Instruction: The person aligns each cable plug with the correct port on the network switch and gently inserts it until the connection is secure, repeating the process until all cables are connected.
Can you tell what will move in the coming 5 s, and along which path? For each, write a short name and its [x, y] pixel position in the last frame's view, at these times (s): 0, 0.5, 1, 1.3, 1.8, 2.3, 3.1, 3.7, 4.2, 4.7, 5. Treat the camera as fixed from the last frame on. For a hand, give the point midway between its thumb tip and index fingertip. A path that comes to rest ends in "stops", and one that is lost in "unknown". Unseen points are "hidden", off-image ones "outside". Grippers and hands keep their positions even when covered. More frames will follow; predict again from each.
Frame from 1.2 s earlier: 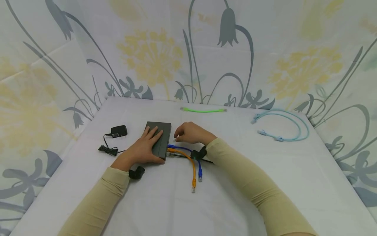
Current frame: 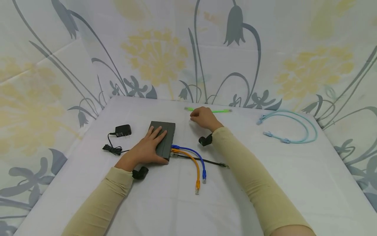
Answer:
green ethernet cable: [211, 111] [211, 111] [212, 112] [211, 111] [212, 112] [217, 119] [218, 120] [220, 122] [217, 125] stops
right hand: [192, 117] [194, 114] [195, 115] [195, 116] [196, 117] [197, 119] [200, 121] [199, 121] [197, 123] [194, 126] [194, 127]

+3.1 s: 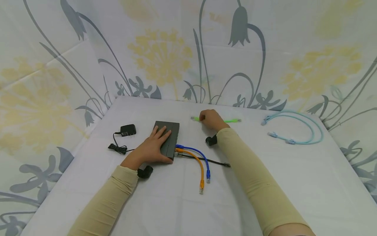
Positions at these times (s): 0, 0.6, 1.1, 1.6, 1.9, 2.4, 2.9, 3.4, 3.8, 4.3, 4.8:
green ethernet cable: [223, 121] [224, 122] [220, 125] [219, 127] [219, 128] [219, 131] [217, 135] [218, 136] [216, 138] [214, 141] [210, 145]
right hand: [203, 121] [203, 121] [201, 123] [198, 126] [198, 127] [196, 129] [194, 133] [195, 134] [193, 136] [191, 138] [188, 141]

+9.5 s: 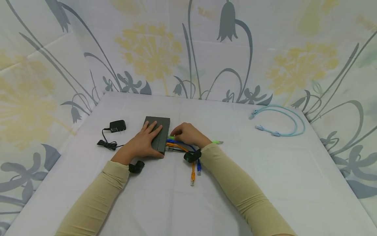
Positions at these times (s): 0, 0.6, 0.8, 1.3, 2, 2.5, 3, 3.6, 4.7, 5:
right hand: [174, 137] [175, 137] [175, 137] [181, 137] [196, 130] [207, 126] [219, 120] [235, 116] [258, 118] [261, 121]

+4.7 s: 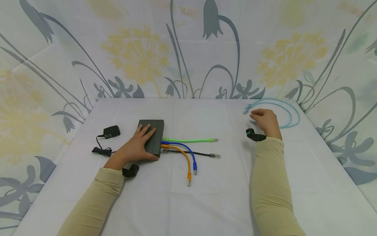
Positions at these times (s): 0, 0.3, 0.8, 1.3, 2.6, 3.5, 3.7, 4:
light blue ethernet cable: [290, 113] [290, 113] [290, 114] [289, 113] [274, 115] [269, 111] [268, 111] [265, 111]
right hand: [252, 113] [255, 116] [257, 120] [256, 122] [238, 122] [229, 125] [227, 126] [225, 125]

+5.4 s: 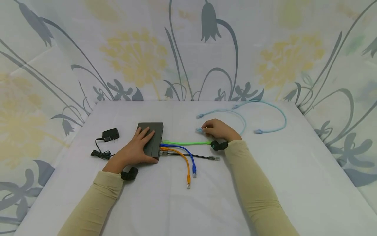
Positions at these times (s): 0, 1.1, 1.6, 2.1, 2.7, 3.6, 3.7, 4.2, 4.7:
light blue ethernet cable: [242, 118] [231, 120] [227, 119] [226, 117] [218, 118] [212, 113] [211, 114] [209, 116] [206, 116]
right hand: [203, 130] [193, 130] [188, 130] [185, 133] [180, 133] [176, 135] [176, 135] [172, 136] [171, 136]

